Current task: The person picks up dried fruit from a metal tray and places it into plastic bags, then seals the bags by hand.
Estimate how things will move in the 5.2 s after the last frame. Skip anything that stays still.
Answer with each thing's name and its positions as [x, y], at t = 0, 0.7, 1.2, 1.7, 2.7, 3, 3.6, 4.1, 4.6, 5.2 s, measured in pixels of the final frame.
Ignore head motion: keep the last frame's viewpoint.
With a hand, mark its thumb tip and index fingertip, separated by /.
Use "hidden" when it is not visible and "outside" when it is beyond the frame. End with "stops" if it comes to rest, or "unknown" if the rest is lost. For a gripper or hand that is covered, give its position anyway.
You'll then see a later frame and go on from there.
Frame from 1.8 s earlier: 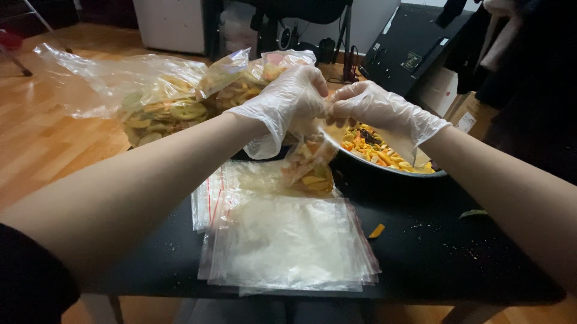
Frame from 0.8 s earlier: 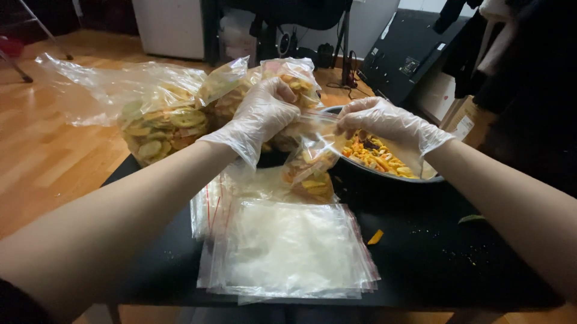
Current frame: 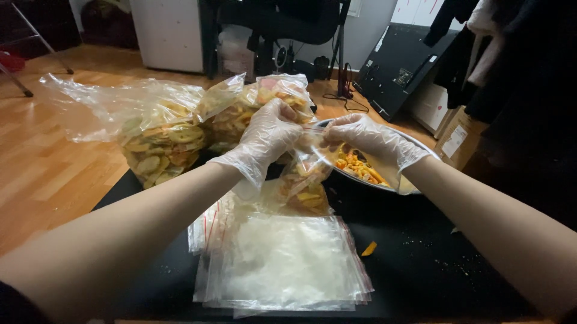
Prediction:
filled zip bag of dried fruit: [305, 178] [303, 179] [305, 177] [317, 147] [310, 157] [326, 157] [320, 152] [320, 147] [317, 162] [314, 161]
left hand: [307, 134]/[299, 119] [330, 132]/[312, 120] [325, 126]/[312, 115] [327, 152]/[318, 143] [318, 137]/[304, 151] [327, 128]/[323, 147] [319, 128]/[312, 125] [311, 121]/[300, 117] [322, 117]/[308, 126] [312, 134]/[313, 130]
right hand: [325, 137]/[321, 141] [319, 139]/[316, 136] [315, 133]/[313, 132] [333, 118]/[330, 115] [337, 132]/[335, 136] [326, 144]/[320, 153] [330, 140]/[320, 135] [329, 141]/[321, 138] [324, 136]/[315, 138] [315, 136]/[309, 136]

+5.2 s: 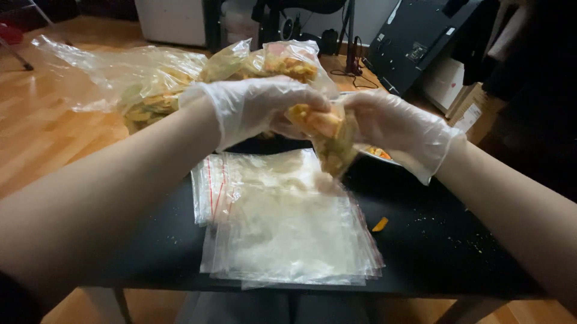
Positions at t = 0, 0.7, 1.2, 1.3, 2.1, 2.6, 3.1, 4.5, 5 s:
filled zip bag of dried fruit: [328, 135] [330, 128] [324, 115] [327, 126] outside [306, 24] [298, 13] [275, 23] [275, 23]
left hand: [327, 104]/[327, 102] [326, 94]/[310, 109] [316, 108]/[311, 114] [316, 116]/[314, 121] [288, 16]/[302, 4] [288, 25]/[306, 32] [275, 54]/[284, 58] [309, 29]/outside [369, 132]/[370, 109]
right hand: [330, 107]/[323, 107] [336, 113]/[323, 121] [336, 108]/[332, 116] [335, 105]/[332, 112] [342, 137]/[343, 131] [345, 136]/[346, 129] [336, 135]/[344, 122] [340, 140]/[339, 135] [341, 138]/[341, 126]

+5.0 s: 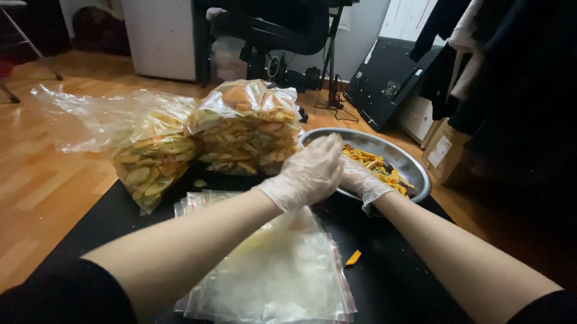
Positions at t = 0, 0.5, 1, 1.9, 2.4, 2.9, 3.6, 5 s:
stack of empty zip bags: [275, 274] [275, 274] [275, 274] [277, 274] [263, 193] [254, 215] stops
left hand: [339, 168]/[340, 147] [325, 176]/[321, 177] [338, 189]/[334, 172] [287, 278]/[288, 238] [260, 209]/[277, 184] [287, 179]/[277, 182] [285, 186]/[278, 189] [305, 170]/[292, 173]
right hand: [316, 173]/[317, 161] [313, 169]/[317, 161] [316, 173]/[321, 163] [317, 175]/[322, 163] [312, 172]/[318, 164] [317, 175]/[321, 166] [324, 172]/[323, 167] [289, 192]/[307, 198]

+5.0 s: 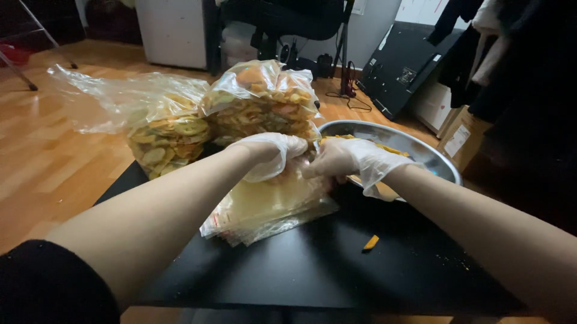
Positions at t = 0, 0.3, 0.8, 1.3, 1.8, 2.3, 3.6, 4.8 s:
left hand: [320, 153]/[306, 157] [306, 144]/[296, 155] [300, 151]/[299, 158] [304, 145]/[302, 151] [324, 142]/[321, 145] [304, 154]/[301, 154] [290, 172]/[288, 174] [213, 168]/[248, 165]
right hand: [303, 176]/[322, 182] [302, 164]/[304, 162] [302, 149]/[305, 159] [308, 162]/[306, 156] [301, 152]/[304, 154] [304, 158]/[309, 150] [316, 160]/[312, 152] [315, 176]/[310, 163]

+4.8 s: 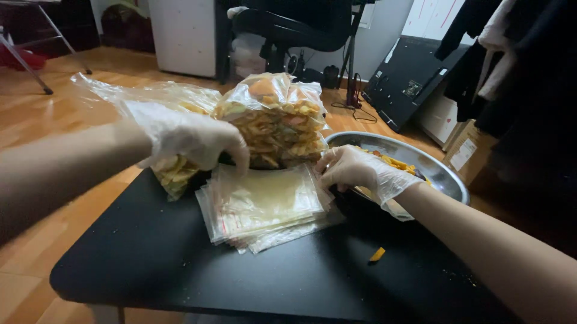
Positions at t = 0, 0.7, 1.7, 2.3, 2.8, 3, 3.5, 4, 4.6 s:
single clear zip bag: [269, 191] [260, 152] [294, 185] [302, 173] [318, 179] [319, 176] [319, 167] [320, 168] [326, 169]
left hand: [224, 176]/[258, 174] [239, 145]/[233, 151] [329, 157]/[323, 157] [322, 151]/[317, 150] [354, 193]/[334, 139] [361, 173]/[338, 146] [321, 123]/[323, 137] [331, 125]/[333, 141] [331, 133]/[331, 144]
right hand: [322, 187]/[317, 174] [317, 153]/[316, 154] [319, 157]/[312, 160] [321, 169]/[320, 162] [316, 162]/[314, 157] [323, 168]/[319, 160] [328, 168]/[326, 161] [364, 126]/[361, 136] [358, 175]/[361, 159]

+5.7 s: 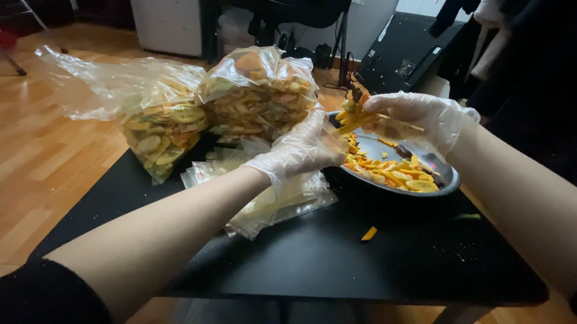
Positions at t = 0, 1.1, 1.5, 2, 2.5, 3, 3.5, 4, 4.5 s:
handful of dried fruit with a dark piece: [359, 112] [350, 129] [344, 133] hidden hidden hidden hidden hidden hidden
handful of yellow dried fruit: hidden hidden hidden [356, 150] [365, 145] [355, 117] [345, 121] [343, 137] hidden
left hand: [331, 116]/[326, 124] [344, 108]/[343, 119] [348, 101]/[346, 120] [324, 103]/[323, 123] [316, 107]/[319, 128] [333, 100]/[337, 114] [344, 106]/[340, 117] [357, 125]/[339, 117] [327, 99]/[321, 116]
right hand: [367, 106]/[362, 103] [350, 131]/[338, 130] [337, 126]/[331, 116] [338, 169]/[341, 141] [356, 156]/[353, 149] [348, 118]/[342, 120] [342, 111]/[338, 110] [358, 133]/[350, 128] [346, 129]/[345, 119]

